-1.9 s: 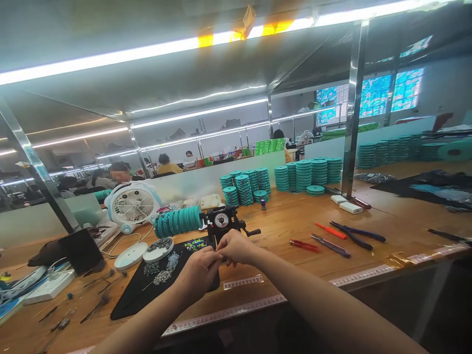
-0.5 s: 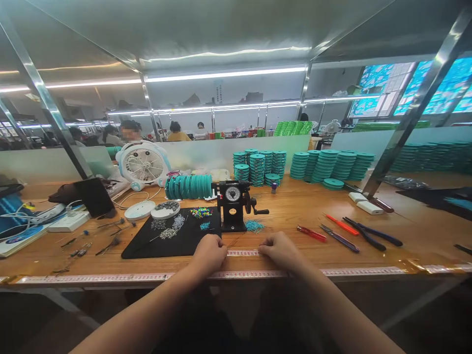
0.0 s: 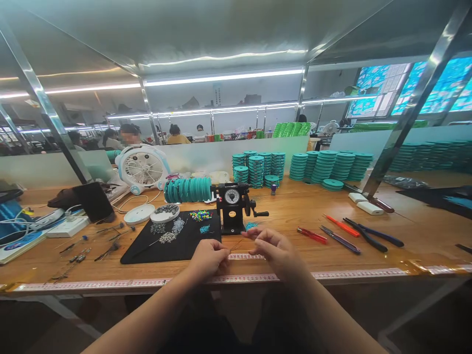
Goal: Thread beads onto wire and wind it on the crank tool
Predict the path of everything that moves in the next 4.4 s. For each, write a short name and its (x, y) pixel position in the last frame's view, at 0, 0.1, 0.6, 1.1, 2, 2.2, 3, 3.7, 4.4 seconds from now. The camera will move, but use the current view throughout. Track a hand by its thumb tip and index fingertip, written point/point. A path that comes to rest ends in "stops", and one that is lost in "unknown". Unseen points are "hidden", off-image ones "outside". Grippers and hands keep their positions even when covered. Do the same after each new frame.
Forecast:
thin wire with small beads: (237, 251) (236, 247) (228, 244) (223, 229) (229, 223) (230, 224) (224, 241) (225, 229) (226, 233)
left hand: (229, 252)/(227, 257) (231, 247)/(228, 253) (230, 241)/(229, 246) (222, 232)/(222, 245) (226, 235)/(236, 234) (229, 229)/(231, 237) (228, 243)/(225, 251) (225, 240)/(233, 242) (228, 245)/(229, 253)
right hand: (255, 239)/(257, 248) (250, 237)/(247, 243) (231, 245)/(231, 255) (234, 233)/(223, 238) (228, 221)/(226, 225) (234, 217)/(230, 219) (235, 249)/(225, 256) (228, 226)/(228, 229) (231, 230)/(231, 235)

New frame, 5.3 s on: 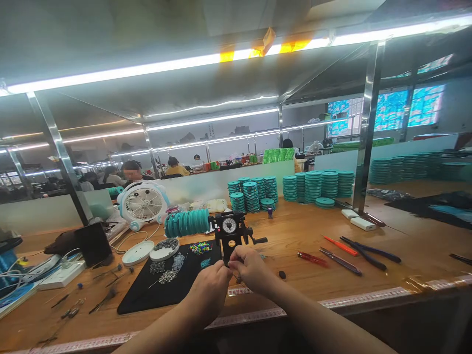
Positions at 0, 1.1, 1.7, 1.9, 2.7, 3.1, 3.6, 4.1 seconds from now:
thin wire with small beads: (228, 265) (230, 264) (230, 273) (228, 268) (227, 272) (228, 272) (229, 282) (229, 271)
right hand: (233, 263)/(234, 269) (228, 264)/(230, 268) (236, 271)/(233, 277) (229, 266)/(231, 269) (233, 269)/(232, 274) (233, 271)/(232, 275) (233, 277)/(230, 284) (231, 265)/(231, 271)

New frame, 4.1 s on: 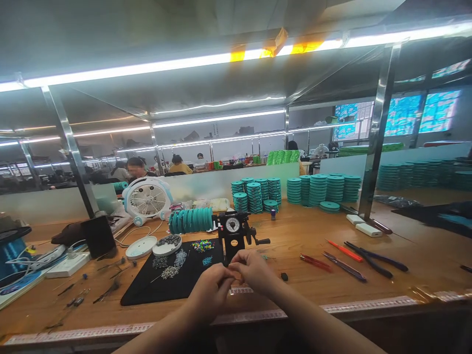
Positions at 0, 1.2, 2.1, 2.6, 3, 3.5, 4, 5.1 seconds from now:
thin wire with small beads: (232, 269) (234, 289) (233, 298) (233, 294) (235, 302) (239, 304) (234, 293) (232, 267)
left hand: (235, 279)/(232, 287) (237, 281)/(235, 286) (229, 279)/(228, 280) (233, 281)/(230, 285) (235, 290)/(227, 309) (240, 305)/(230, 323) (236, 287)/(228, 303) (229, 267)/(226, 273)
right hand: (233, 264)/(233, 269) (233, 303)/(230, 307) (242, 326)/(242, 343) (243, 304)/(244, 322) (235, 335)/(240, 347) (244, 326)/(248, 342) (237, 303)/(249, 316) (231, 271)/(233, 278)

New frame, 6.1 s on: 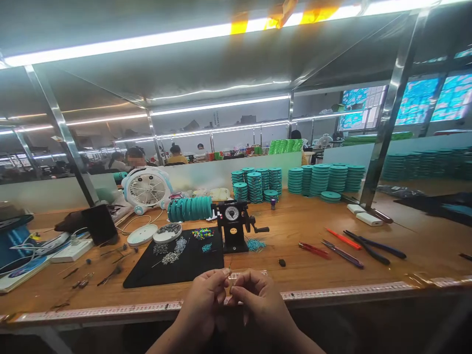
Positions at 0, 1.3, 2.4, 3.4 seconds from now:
thin wire with small beads: (229, 282) (236, 309) (230, 299) (232, 315)
left hand: (232, 270)/(228, 284) (235, 311)/(230, 327) (231, 302)/(221, 320) (233, 314)/(225, 330)
right hand: (230, 289)/(237, 291) (246, 299)/(236, 296) (238, 296)/(234, 290) (248, 305)/(254, 320)

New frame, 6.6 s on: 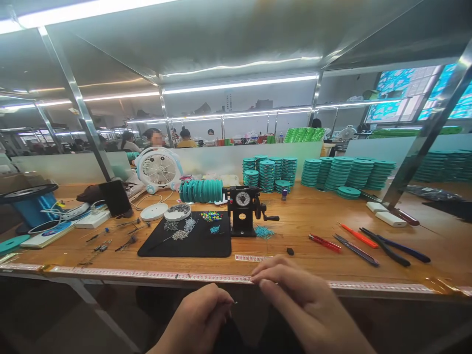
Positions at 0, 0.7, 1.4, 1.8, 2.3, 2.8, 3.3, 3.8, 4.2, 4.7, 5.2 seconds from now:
thin wire with small beads: (237, 301) (238, 316) (236, 324) (237, 320) (236, 322) (235, 324) (236, 321) (234, 321) (234, 318) (233, 322) (232, 322)
left hand: (229, 302)/(231, 317) (235, 313)/(234, 321) (228, 323)/(224, 337) (236, 314)/(228, 335) (237, 314)/(225, 336) (236, 310)/(226, 330) (235, 314)/(229, 330) (226, 314)/(227, 329) (234, 306)/(227, 321) (234, 310)/(227, 326) (234, 309)/(225, 326)
right hand: (265, 293)/(260, 297) (237, 312)/(243, 326) (242, 324)/(243, 335) (238, 327)/(247, 341) (236, 329)/(246, 346) (240, 323)/(242, 339) (236, 322)/(244, 339) (236, 322)/(238, 337) (237, 321)/(238, 337) (235, 321)/(237, 338) (235, 323)/(236, 342)

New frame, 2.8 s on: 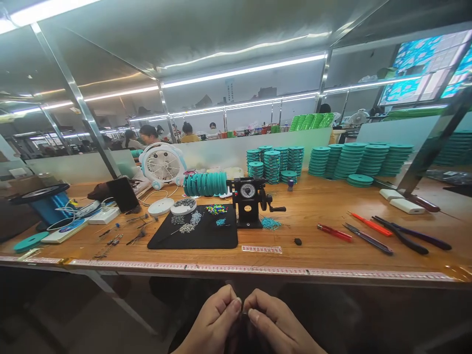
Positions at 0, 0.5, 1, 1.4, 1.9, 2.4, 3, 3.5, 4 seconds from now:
left hand: (243, 298)/(234, 316) (243, 302)/(238, 316) (234, 301)/(235, 315) (242, 294)/(235, 308) (241, 297)/(235, 312) (242, 296)/(234, 312) (243, 296)/(236, 312) (241, 295)/(235, 311) (241, 305)/(237, 317)

